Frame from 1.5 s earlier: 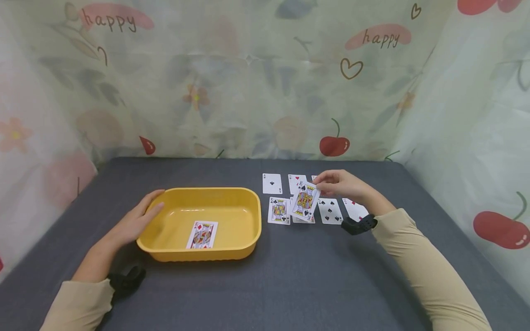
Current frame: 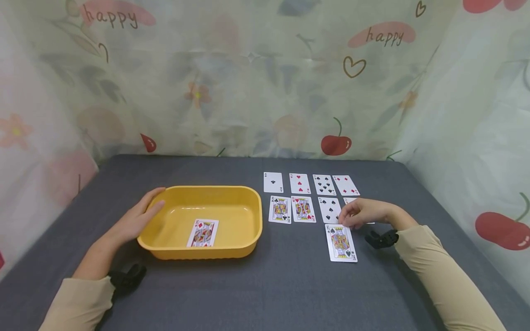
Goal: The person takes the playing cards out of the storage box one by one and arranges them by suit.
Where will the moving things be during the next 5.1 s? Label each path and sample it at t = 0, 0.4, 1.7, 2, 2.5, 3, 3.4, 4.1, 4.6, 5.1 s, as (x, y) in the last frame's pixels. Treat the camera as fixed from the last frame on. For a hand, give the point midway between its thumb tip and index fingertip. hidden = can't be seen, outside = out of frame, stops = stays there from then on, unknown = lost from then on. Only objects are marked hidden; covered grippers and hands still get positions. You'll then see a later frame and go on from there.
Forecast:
queen of diamonds playing card: (203, 234) (203, 234) (203, 234) (203, 234) (203, 234) (203, 235) (204, 236) (204, 229) (216, 213) (235, 202)
right hand: (340, 223) (339, 219) (220, 191) (206, 206) (202, 216) (202, 221) (204, 227) (201, 211) (214, 193) (235, 182)

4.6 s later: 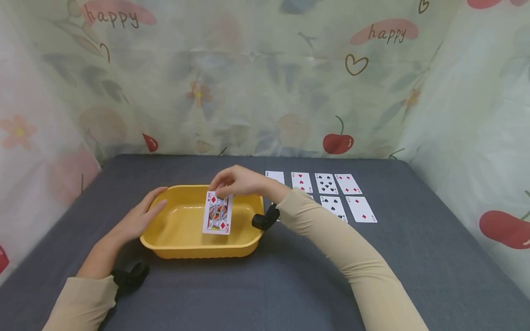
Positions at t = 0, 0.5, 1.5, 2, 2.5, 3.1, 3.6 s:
queen of diamonds playing card: (218, 212) (237, 201) (303, 183) (343, 199) (369, 220) (377, 243) (376, 246)
right hand: (216, 193) (237, 181) (306, 165) (342, 180) (362, 201) (364, 222) (362, 221)

